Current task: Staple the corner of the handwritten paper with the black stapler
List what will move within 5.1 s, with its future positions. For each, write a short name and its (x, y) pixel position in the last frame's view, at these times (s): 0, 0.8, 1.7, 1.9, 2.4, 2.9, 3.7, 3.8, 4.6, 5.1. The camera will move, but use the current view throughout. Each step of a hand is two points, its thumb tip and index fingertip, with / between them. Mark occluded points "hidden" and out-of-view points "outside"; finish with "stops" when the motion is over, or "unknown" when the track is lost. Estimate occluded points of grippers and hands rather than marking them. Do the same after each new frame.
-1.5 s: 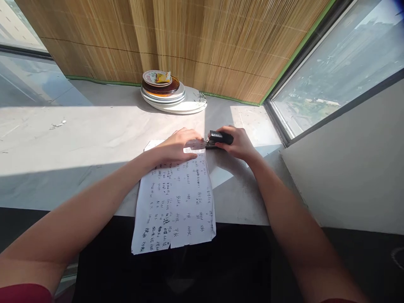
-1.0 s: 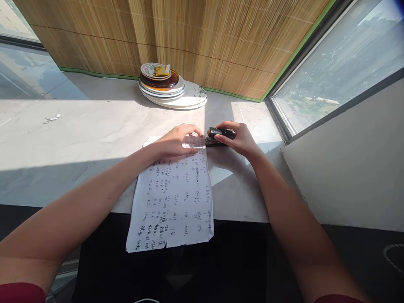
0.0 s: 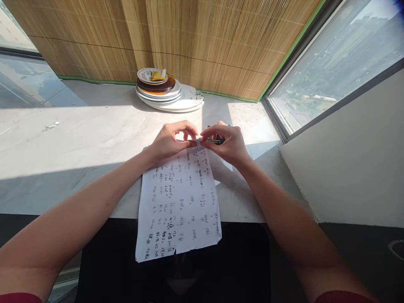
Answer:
handwritten white paper: (179, 202) (187, 204) (190, 206) (190, 206) (190, 207) stops
left hand: (201, 143)/(198, 139) (200, 144)/(199, 143) (201, 144)/(198, 143) (201, 143)/(199, 142) (198, 138)/(197, 140) (195, 140)/(199, 140) (192, 144)/(198, 140) (192, 146)/(198, 140) (190, 151)/(200, 145) (191, 150)/(197, 146)

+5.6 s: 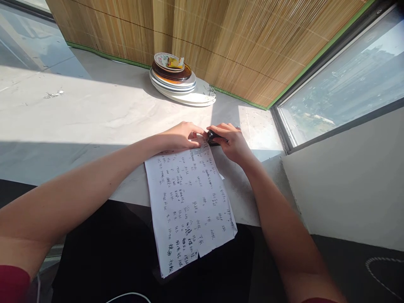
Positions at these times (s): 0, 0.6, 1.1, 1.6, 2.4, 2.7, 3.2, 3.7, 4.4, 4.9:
handwritten white paper: (188, 205) (188, 206) (188, 205) (191, 196) (188, 185) (187, 181) (189, 172) (183, 175) (188, 173) (198, 168)
black stapler with orange button: (217, 137) (216, 137) (214, 139) (223, 131) (212, 135) (197, 147) (205, 142) (203, 147) (205, 144) (214, 141)
right hand: (216, 138)/(205, 135) (216, 138)/(206, 137) (214, 138)/(203, 138) (225, 131)/(217, 125) (204, 141)/(207, 136) (191, 152)/(194, 149) (220, 141)/(211, 143) (216, 151)/(202, 148) (206, 156)/(205, 152) (216, 150)/(209, 143)

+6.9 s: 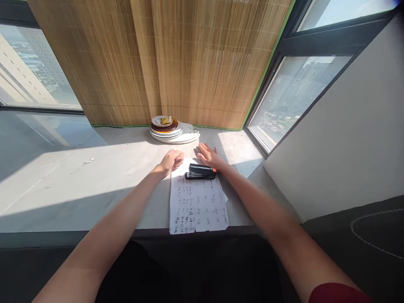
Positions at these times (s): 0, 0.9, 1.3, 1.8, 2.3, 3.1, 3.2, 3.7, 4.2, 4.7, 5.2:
black stapler with orange button: (201, 172) (201, 172) (200, 169) (199, 170) (204, 155) (199, 176) (201, 175) (202, 176) (202, 176) (202, 176) (208, 161)
left hand: (185, 157)/(175, 160) (186, 155)/(188, 156) (176, 138)/(187, 151) (175, 137)/(187, 151) unknown
right hand: (199, 152)/(197, 146) (213, 162)/(208, 164) (213, 169)/(206, 167) (197, 177)/(194, 172) (206, 160)/(197, 154) (198, 180)/(200, 177) (198, 175)/(199, 173) (203, 160)/(200, 159) (229, 155)/(227, 154) (211, 159)/(208, 157) (205, 165)/(205, 160)

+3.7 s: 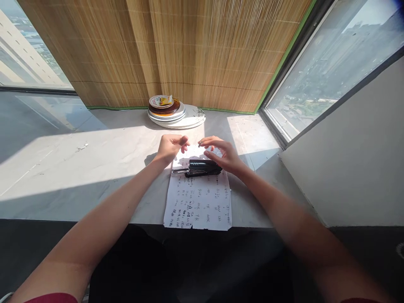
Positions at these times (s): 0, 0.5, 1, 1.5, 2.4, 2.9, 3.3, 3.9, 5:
black stapler with orange button: (204, 167) (204, 167) (204, 167) (212, 151) stops
left hand: (188, 137)/(185, 145) (174, 142)/(178, 141) (176, 137)/(178, 139) (194, 142)/(194, 142) (198, 154)/(196, 158) (198, 153)/(199, 151) (199, 152)/(199, 150) (196, 146)/(197, 145) (198, 154)/(198, 151)
right hand: (205, 150)/(202, 148) (237, 144)/(236, 142) (216, 149)/(213, 146) (208, 155)/(208, 149) (210, 156)/(211, 151) stops

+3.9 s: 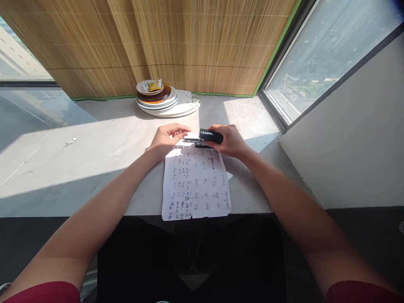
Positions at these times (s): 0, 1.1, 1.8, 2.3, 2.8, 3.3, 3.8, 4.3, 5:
handwritten white paper: (195, 182) (195, 182) (195, 182) (195, 182) (190, 194) (188, 198) (190, 200) (190, 201) (188, 197)
black stapler with orange button: (210, 138) (208, 138) (213, 140) (209, 138) (221, 131) (217, 133) stops
left hand: (188, 133)/(190, 132) (191, 142)/(191, 139) (192, 146)/(192, 142) (194, 144)/(196, 138) (195, 152)/(201, 146) (195, 155)/(207, 146) (195, 155)/(207, 146) (195, 157)/(207, 148) (195, 156)/(202, 151)
right hand: (206, 143)/(205, 137) (205, 143)/(205, 137) (207, 145)/(206, 138) (203, 143)/(201, 134) (215, 137)/(216, 129) (211, 137)/(210, 129) (210, 136)/(209, 129) (210, 137)/(206, 128) (211, 134)/(202, 127)

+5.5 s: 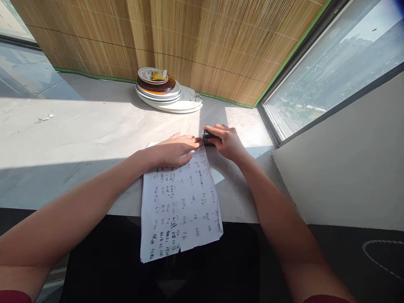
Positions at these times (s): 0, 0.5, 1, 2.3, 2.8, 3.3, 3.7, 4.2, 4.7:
handwritten white paper: (180, 201) (179, 201) (181, 200) (181, 189) (181, 189) (181, 192) stops
black stapler with orange button: (213, 136) (210, 137) (217, 132) (191, 171) stops
left hand: (191, 157)/(201, 156) (191, 157)/(202, 156) (191, 155)/(201, 152) (187, 145)/(194, 147) (188, 146)/(194, 148) (183, 149)/(195, 142) stops
right hand: (211, 137)/(201, 130) (208, 137)/(201, 137) (217, 134)/(212, 124) (206, 136)/(203, 136) (207, 136)/(204, 137) (207, 136)/(203, 136) (201, 138)/(201, 136) (201, 138)/(202, 133) (202, 136)/(203, 128)

